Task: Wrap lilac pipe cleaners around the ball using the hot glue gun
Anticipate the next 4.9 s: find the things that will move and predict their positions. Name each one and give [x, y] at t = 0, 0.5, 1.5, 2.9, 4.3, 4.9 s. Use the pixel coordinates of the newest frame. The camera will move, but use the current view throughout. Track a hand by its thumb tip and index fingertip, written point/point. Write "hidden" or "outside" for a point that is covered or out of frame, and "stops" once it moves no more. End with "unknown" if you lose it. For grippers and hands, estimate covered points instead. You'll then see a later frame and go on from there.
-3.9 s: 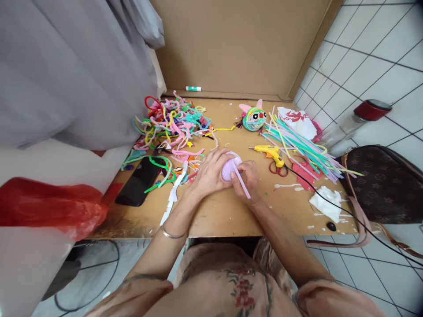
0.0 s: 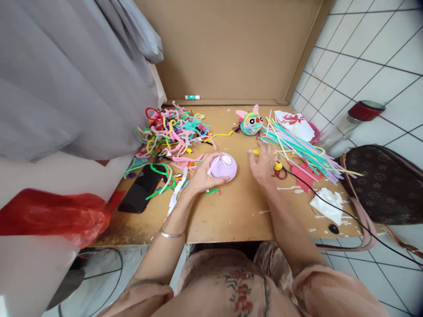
yellow hot glue gun: [272, 158] [266, 154] [253, 151] [252, 152] [252, 152] [255, 149]
right hand: [251, 151]/[256, 145] [264, 158]/[273, 154] [253, 160]/[257, 158] stops

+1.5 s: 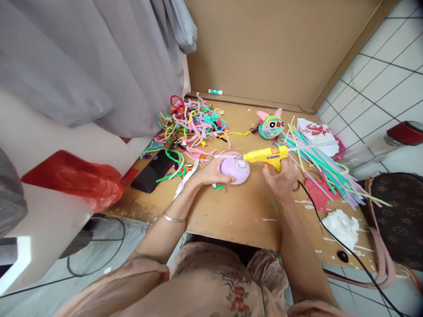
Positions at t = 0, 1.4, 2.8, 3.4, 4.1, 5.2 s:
yellow hot glue gun: [270, 156] [267, 157] [267, 157] [271, 155] [286, 160] [284, 165]
lilac pipe cleaner: [223, 157] [226, 158] [226, 159] [226, 158] [228, 157] [257, 161]
right hand: [266, 165]/[271, 164] [268, 166]/[270, 166] [269, 166]/[270, 164] [269, 166]/[273, 165] [282, 166]/[291, 165] [248, 162]/[246, 164]

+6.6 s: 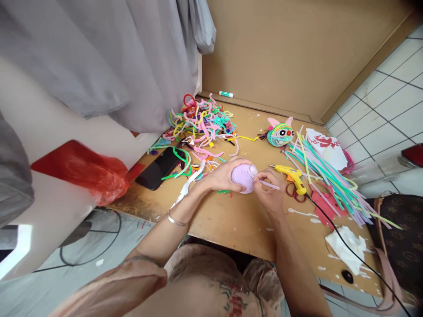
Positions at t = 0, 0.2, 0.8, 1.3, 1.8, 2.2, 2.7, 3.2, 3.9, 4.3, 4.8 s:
lilac pipe cleaner: [267, 184] [266, 185] [264, 186] [259, 188] stops
left hand: [242, 190]/[253, 167] [242, 191]/[253, 167] [249, 183]/[252, 167] [243, 166]/[249, 167] [243, 167]/[246, 167] [242, 169]/[245, 167] [241, 172]/[245, 166] [241, 165]/[245, 167] [240, 166]/[245, 167] [241, 171]/[245, 166] [243, 169]/[245, 165]
right hand: [257, 180]/[256, 184] [256, 180]/[255, 185] [254, 181]/[254, 186] [251, 183]/[251, 187] stops

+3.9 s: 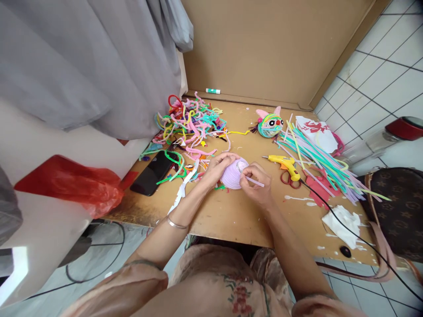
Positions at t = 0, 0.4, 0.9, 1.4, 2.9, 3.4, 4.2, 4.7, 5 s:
right hand: [244, 176]/[244, 180] [244, 176]/[244, 180] [245, 176]/[246, 180] [244, 174]/[245, 178] [241, 173]/[247, 174] [241, 173]/[247, 174] [241, 173]/[247, 174] [242, 171]/[244, 170] [240, 172]/[237, 171]

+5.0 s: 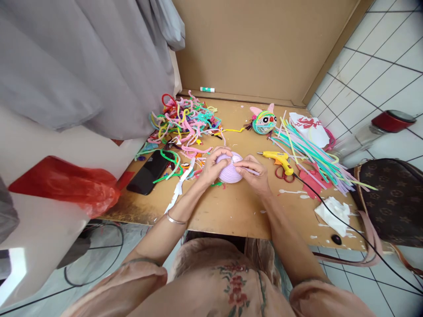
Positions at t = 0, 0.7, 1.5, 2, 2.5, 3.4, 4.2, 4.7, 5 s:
lilac pipe cleaner: [249, 170] [249, 171] [248, 171] [248, 172] [248, 172] [248, 172] [250, 171] [246, 171] [234, 166]
left hand: [227, 161]/[231, 158] [227, 160]/[230, 158] [227, 157]/[231, 158] [228, 158]/[231, 159] [223, 153]/[228, 153] [228, 157]/[233, 156] [234, 167]/[235, 160] [240, 174]/[236, 157] [236, 171]/[232, 153]
right hand: [235, 168]/[233, 167] [235, 168]/[233, 168] [236, 167]/[234, 168] [236, 168]/[234, 169] [236, 169]/[233, 170] [236, 168]/[234, 169] [239, 166]/[236, 167] [236, 169]/[236, 165] [231, 174]/[231, 159]

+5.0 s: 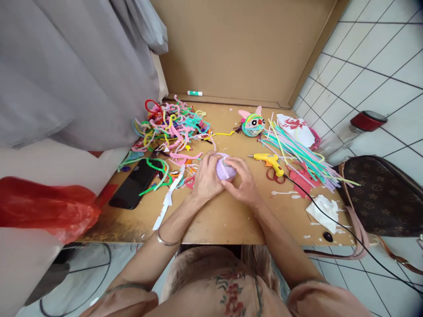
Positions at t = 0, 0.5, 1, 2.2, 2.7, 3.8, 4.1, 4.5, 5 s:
yellow hot glue gun: [270, 161] [266, 157] [270, 149] [251, 155] stops
left hand: [228, 176]/[223, 158] [224, 178]/[220, 156] [221, 183]/[223, 160] [221, 187]/[227, 161] stops
right hand: [223, 180]/[222, 164] [258, 159]/[269, 155] [267, 157]/[275, 153] [253, 161]/[254, 158] [254, 162]/[255, 159] [255, 162]/[255, 158] [255, 163]/[255, 159] stops

